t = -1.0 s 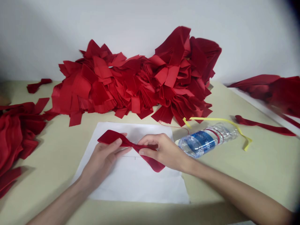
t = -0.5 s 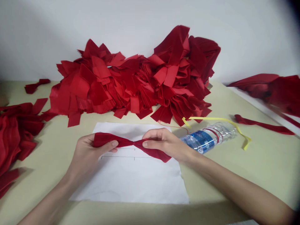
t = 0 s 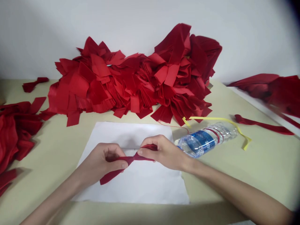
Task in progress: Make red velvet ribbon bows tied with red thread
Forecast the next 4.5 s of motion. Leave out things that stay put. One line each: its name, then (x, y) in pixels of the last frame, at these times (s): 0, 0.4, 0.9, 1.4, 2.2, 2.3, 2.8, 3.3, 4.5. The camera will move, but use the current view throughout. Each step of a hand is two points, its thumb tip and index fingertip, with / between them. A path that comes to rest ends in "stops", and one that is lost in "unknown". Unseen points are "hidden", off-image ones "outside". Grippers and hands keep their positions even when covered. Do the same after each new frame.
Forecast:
red velvet ribbon bow: (134, 157) (133, 162) (131, 157) (131, 140) (132, 133) (132, 133) (132, 130) (132, 130) (126, 137)
left hand: (129, 163)/(126, 165) (130, 166)/(133, 166) (119, 163)/(123, 160) (109, 143)/(111, 140) (107, 138)/(111, 132) (106, 137)/(111, 132) (107, 137)/(110, 132) (104, 131)/(108, 129) (117, 137)/(117, 140)
right hand: (138, 151)/(143, 158) (136, 157)/(141, 162) (151, 151)/(145, 152) (153, 137)/(156, 141) (157, 125)/(166, 128) (158, 125)/(166, 128) (160, 119)/(166, 124) (158, 124)/(160, 122) (120, 142)/(123, 138)

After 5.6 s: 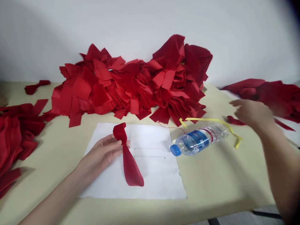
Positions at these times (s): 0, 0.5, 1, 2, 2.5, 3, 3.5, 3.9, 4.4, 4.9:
red velvet ribbon bow: (125, 146) (128, 146) (126, 145) (136, 143) (137, 142) (140, 143) (140, 143) (141, 143) (141, 143) (139, 135)
red velvet ribbon bow: (251, 122) (184, 129) (132, 134) (136, 133) (138, 131) stops
left hand: (123, 141)/(123, 135) (127, 143)/(126, 138) (126, 146)/(125, 146) (118, 137)/(118, 131) (140, 133)/(142, 128) (136, 135)/(141, 134) (117, 140)/(108, 143) (118, 150)/(110, 152) (117, 149)/(113, 144) (114, 140)/(110, 140)

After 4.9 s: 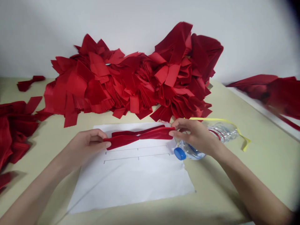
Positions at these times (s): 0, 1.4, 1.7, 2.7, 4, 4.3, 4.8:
red velvet ribbon bow: (140, 137) (142, 144) (140, 145) (140, 145) (133, 139) stops
red velvet ribbon bow: (137, 133) (137, 133) (139, 132) (140, 136) (143, 127) stops
left hand: (112, 142)/(107, 142) (118, 149)/(113, 146) (115, 136)/(109, 140) (113, 141)/(106, 136) (109, 133)/(107, 131) (108, 134)/(105, 131) (108, 138)/(106, 132)
right hand: (169, 131)/(171, 132) (171, 137)/(171, 136) (166, 127)/(170, 130) (167, 133)/(169, 134) (169, 126)/(168, 125) (160, 135)/(159, 134) (158, 141)/(159, 141)

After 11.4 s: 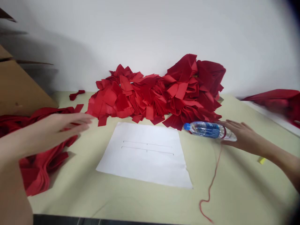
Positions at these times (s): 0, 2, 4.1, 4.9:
plastic water bottle wound with red thread: (212, 131) (221, 136) stops
left hand: (88, 129)/(93, 124) (108, 129)/(107, 132) (115, 135)/(113, 132) (146, 153)/(146, 148)
right hand: (221, 138)/(217, 121) (177, 152)/(160, 148) unknown

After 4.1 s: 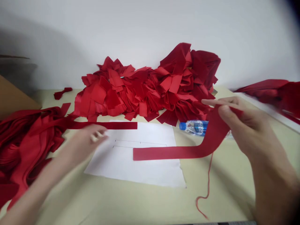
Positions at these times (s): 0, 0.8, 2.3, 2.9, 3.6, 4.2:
white paper measuring template: (138, 152) (138, 152) (138, 152) (138, 152) (138, 152) (150, 154)
flat red velvet ribbon strip: hidden (159, 153) (163, 152) (162, 153) (142, 138) (147, 140)
left hand: (104, 136)/(102, 132) (139, 153)/(138, 147) (138, 154)/(143, 144) (140, 152)/(143, 141) (116, 137)/(118, 133) (121, 143)/(123, 140)

